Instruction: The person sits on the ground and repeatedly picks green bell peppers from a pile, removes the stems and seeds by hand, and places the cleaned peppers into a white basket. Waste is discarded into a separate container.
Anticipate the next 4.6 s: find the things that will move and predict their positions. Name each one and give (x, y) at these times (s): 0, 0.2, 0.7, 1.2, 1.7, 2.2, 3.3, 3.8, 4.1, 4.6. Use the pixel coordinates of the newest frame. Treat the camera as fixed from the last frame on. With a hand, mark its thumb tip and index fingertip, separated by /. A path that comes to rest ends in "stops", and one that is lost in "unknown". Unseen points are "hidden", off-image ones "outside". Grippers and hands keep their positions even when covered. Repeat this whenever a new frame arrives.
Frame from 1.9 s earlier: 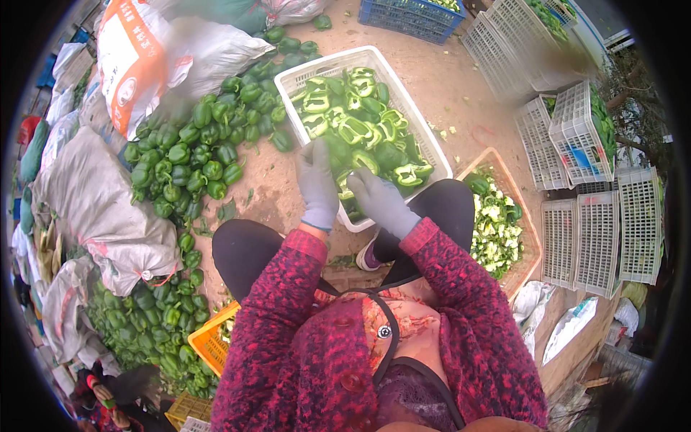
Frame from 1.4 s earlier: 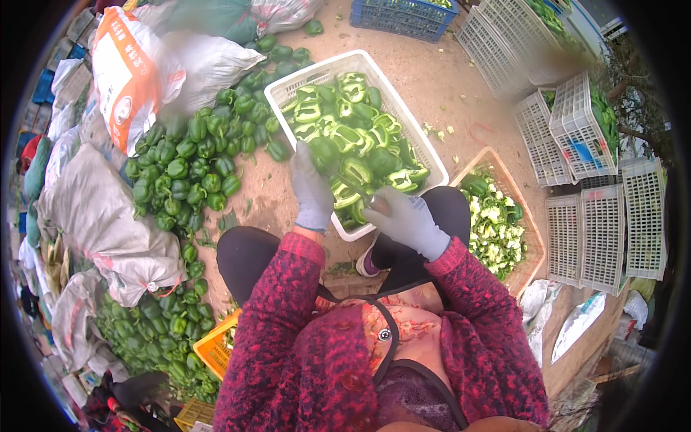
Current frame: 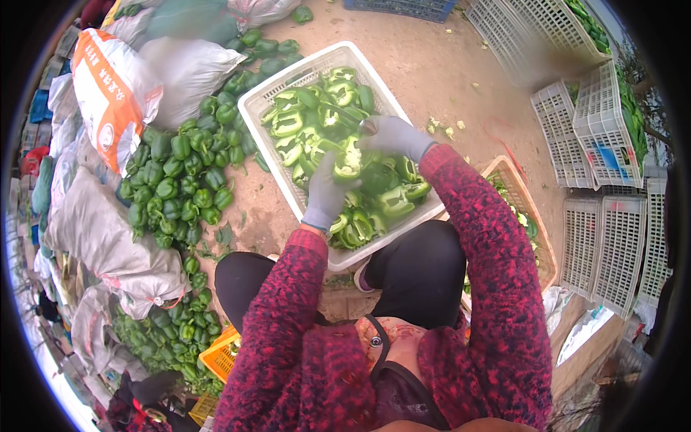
curved knife with orange handle: (358, 124) (374, 117) (394, 116) (412, 94) (424, 102) (402, 138) (325, 219) (308, 229) (305, 234) (315, 215)
green bell pepper: (348, 160) (351, 158) (366, 133) (382, 127) hidden hidden hidden hidden hidden hidden
green bell pepper: hidden hidden hidden hidden hidden hidden (272, 237) (282, 213) (280, 212) (295, 204)
left hand: (345, 169)/(344, 150) (329, 156)/(343, 148) (366, 150)/(345, 137) (332, 131)/(339, 141) (214, 346)/(224, 347) (145, 235)/(132, 214) (228, 245)/(257, 201) (250, 211)/(278, 194) (247, 214)/(264, 196) (271, 201)/(273, 181)
right hand: (364, 137)/(368, 127) (368, 138)/(373, 131) (385, 135)/(393, 116) (396, 126)/(396, 124) (415, 132)/(417, 123) (393, 171)/(399, 159) (290, 246)/(287, 204) (308, 254)/(324, 229) (306, 255)/(326, 241) (314, 235)/(334, 223)

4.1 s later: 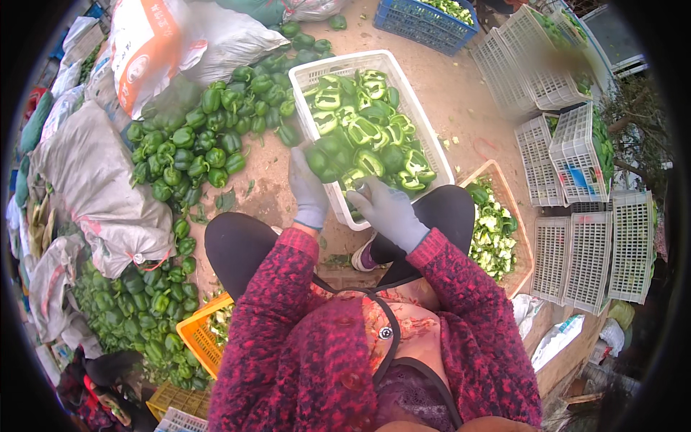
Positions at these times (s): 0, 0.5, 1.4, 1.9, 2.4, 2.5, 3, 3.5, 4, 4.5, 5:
curved knife with orange handle: (350, 178) (353, 170) (420, 138) (418, 137) (403, 151) (407, 144) (423, 124) (422, 102) (453, 107) (410, 113) (342, 153)
green bell pepper: (328, 158) (341, 154) (378, 146) (388, 148) (388, 161) (390, 156) (419, 158) hidden hidden hidden hidden
green bell pepper: hidden hidden hidden hidden hidden hidden hidden hidden hidden (166, 142) (303, 142)
left hand: (300, 151)/(314, 144) (328, 143)/(321, 135) (359, 133)/(377, 120) (391, 159)/(372, 127) (388, 166)/(375, 157) (385, 161)/(373, 155) (383, 142)/(383, 145) (175, 255)/(184, 260) (171, 175)/(151, 177) (157, 146)/(164, 136) (308, 135)/(304, 117)
right hand: (350, 195)/(364, 190) (351, 186)/(366, 181) (404, 150)/(399, 152) (401, 150)/(401, 145) (400, 170)/(405, 157) (402, 164)/(406, 152) (432, 151)/(419, 146) (416, 114)/(419, 112) (444, 124)/(439, 121) (397, 133)/(399, 128) (342, 187)/(340, 172)

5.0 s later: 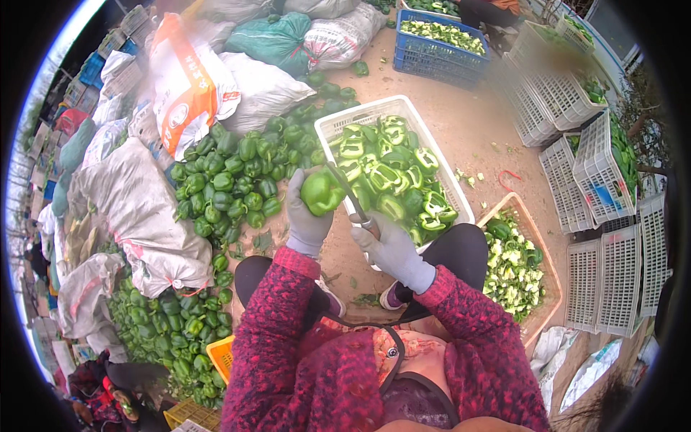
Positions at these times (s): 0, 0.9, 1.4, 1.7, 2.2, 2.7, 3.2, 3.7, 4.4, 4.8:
curved knife with orange handle: (354, 201) (368, 220) (382, 205) (388, 205) (393, 201) (413, 180) (422, 161) (420, 163) (439, 152) (404, 125)
green bell pepper: (322, 191) (342, 198) (362, 189) (372, 187) (384, 182) (378, 189) (400, 187) (408, 200) (415, 158) hidden
pale pepper core with stem: hidden hidden hidden hidden hidden hidden hidden (409, 206) (349, 160) (247, 332)
left hand: (325, 185)/(322, 169) (313, 180)/(345, 176) (344, 178)/(350, 166) (352, 168)/(372, 169) (370, 170)/(386, 171) (362, 171)/(385, 171) (387, 181)/(387, 191) (403, 187)/(402, 196) (326, 158)/(342, 152) (232, 325)/(240, 331)
right hand: (353, 231)/(354, 217) (364, 239)/(367, 226) (376, 218)/(379, 223) (380, 218)/(390, 222) (386, 211)/(395, 210) (406, 193)/(401, 194) (404, 179)/(415, 176) (407, 183)/(411, 178) (422, 149)/(419, 150) (390, 125)/(393, 129)

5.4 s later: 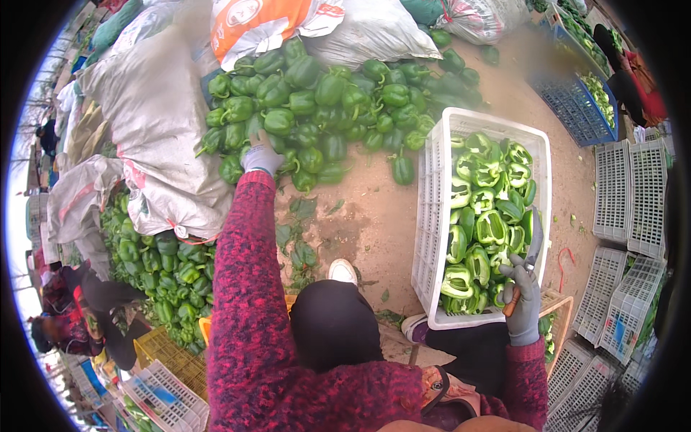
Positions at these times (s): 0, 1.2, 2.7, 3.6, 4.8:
curved knife with orange handle: (530, 259) (493, 328) (557, 258) (543, 268) (560, 229)
green bell pepper: hidden (496, 295) (526, 280) (511, 282) hidden
left hand: (280, 158)/(259, 134) (496, 322)/(492, 272) (524, 279)/(525, 265) (513, 272)/(505, 276) (242, 264)/(235, 261)
right hand: (525, 271)/(513, 261) (479, 347)/(495, 322) (550, 277)/(533, 257) (523, 285)/(532, 271) (545, 251)/(537, 232)

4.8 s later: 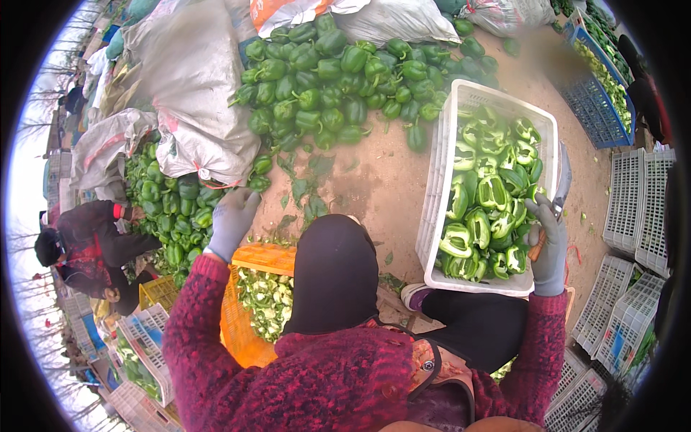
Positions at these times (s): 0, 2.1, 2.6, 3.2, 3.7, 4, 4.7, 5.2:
curved knife with orange handle: (559, 197) (479, 253) (485, 249) (531, 230) (575, 191) (517, 197) (520, 236) (508, 239)
green bell pepper: hidden (474, 225) (488, 230) (492, 232) (483, 187) (488, 236) (495, 258) (489, 250)
left hand: (256, 197)/(251, 196) (487, 227)/(478, 202) (497, 226)/(494, 211) (493, 231)/(495, 216) (466, 158)/(497, 165) (501, 195)/(512, 237) (502, 224)/(505, 257) (501, 234)/(494, 238)
right hand: (543, 215)/(537, 199) (464, 269)/(478, 263) (471, 261)/(488, 250) (503, 253)/(507, 232) (566, 186)/(556, 177) (516, 225)/(517, 196) (508, 264)/(509, 237) (502, 249)/(517, 233)

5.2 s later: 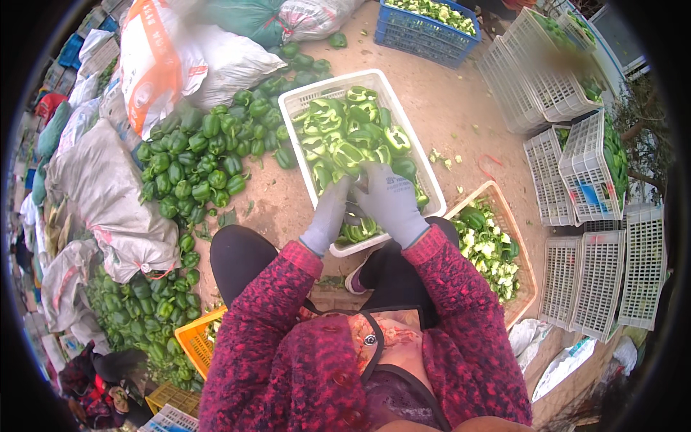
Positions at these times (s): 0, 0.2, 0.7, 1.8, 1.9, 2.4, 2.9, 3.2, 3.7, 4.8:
curved knife with orange handle: (360, 176) (364, 179) (353, 92) (379, 165) (366, 164) (305, 181) (333, 196) (334, 192) (364, 171) (367, 133)
green bell pepper: hidden hidden hidden (209, 193) (202, 188) (280, 163) (314, 182) (319, 178) (328, 172) (351, 163)
left hand: (350, 176)/(358, 185) (354, 178)/(362, 192) (263, 172)/(289, 196) (201, 186)/(205, 189) (205, 181)/(206, 182) (291, 177)/(268, 149) (322, 193)/(298, 174) (324, 190)/(302, 170) (337, 191)/(321, 166) (335, 148)/(363, 152)
right hand: (359, 185)/(366, 167) (362, 187)/(370, 165) (339, 110)/(343, 114) (368, 184)/(369, 183) (351, 185)/(354, 182) (304, 203)/(313, 189) (337, 211)/(345, 208) (335, 201)/(343, 200) (352, 199)/(369, 180) (360, 150)/(358, 148)

